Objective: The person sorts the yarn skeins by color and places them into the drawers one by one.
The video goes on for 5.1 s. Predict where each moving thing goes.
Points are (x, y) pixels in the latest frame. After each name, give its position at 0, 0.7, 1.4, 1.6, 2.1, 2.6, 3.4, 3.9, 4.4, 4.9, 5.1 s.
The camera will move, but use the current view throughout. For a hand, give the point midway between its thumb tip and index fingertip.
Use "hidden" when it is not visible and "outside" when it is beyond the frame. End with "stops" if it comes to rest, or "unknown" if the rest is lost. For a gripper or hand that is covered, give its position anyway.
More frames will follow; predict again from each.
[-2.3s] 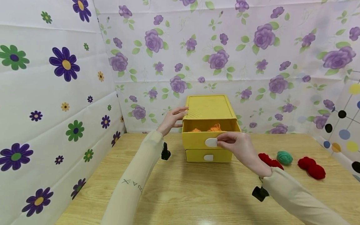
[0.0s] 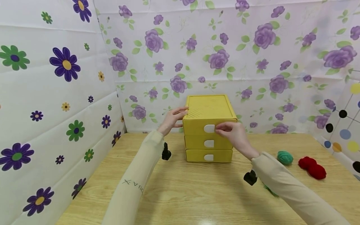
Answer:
yellow middle drawer with white tab: (209, 142) (209, 142) (209, 142) (209, 142) (209, 142) (209, 143) (209, 145) (210, 149) (210, 152) (211, 154) (211, 155)
right hand: (213, 130) (213, 140) (212, 141) (211, 142) (211, 142) (211, 142) (211, 145) (212, 149) (213, 152) (214, 155) (214, 156)

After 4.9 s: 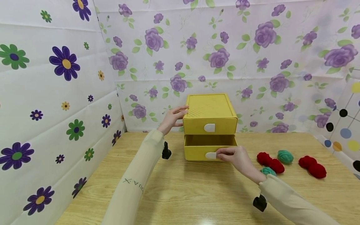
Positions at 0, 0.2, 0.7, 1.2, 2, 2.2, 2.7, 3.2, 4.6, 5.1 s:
right hand: (214, 154) (214, 155) (214, 156) (214, 157) (228, 152) (233, 149) (248, 142) (256, 141) (266, 158) (267, 160)

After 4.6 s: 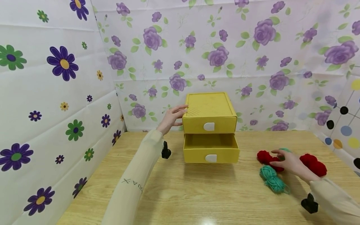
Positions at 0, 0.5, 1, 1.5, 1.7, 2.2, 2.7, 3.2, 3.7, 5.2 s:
red yarn skein: (270, 160) (270, 160) (270, 158) (267, 152) (266, 147) (263, 142) (257, 139) (247, 136) (233, 134) (202, 137)
right hand: (266, 156) (267, 159) (269, 156) (265, 150) (264, 146) (263, 140) (257, 138) (247, 134) (233, 132) (201, 136)

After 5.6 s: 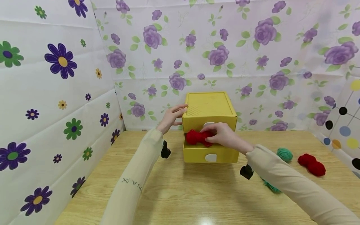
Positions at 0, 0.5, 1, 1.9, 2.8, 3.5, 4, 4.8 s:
red yarn skein: (201, 137) (202, 146) stops
right hand: (200, 136) (199, 136) (206, 131) (240, 123) (272, 126) (290, 137) (296, 146) (303, 157)

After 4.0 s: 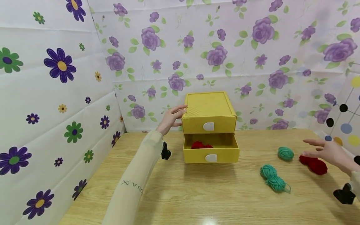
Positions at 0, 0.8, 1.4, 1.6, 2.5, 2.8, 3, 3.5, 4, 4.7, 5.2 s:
red yarn skein: (313, 164) (313, 164) (314, 163) (314, 163) (305, 150) (294, 145) (289, 144) (277, 140) (265, 138) (248, 136) (233, 136)
right hand: (297, 145) (304, 155) (305, 157) (308, 158) (298, 145) (287, 139) (282, 139) (272, 136) (261, 135) (244, 133) (229, 133)

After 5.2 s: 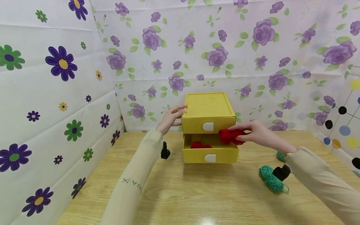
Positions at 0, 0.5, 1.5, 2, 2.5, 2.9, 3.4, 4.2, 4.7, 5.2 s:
red yarn skein: (232, 136) (224, 138) (215, 143) stops
right hand: (229, 133) (220, 136) (219, 134) (221, 134) (219, 140) (217, 145) (214, 153) (213, 155) (211, 153) (210, 148)

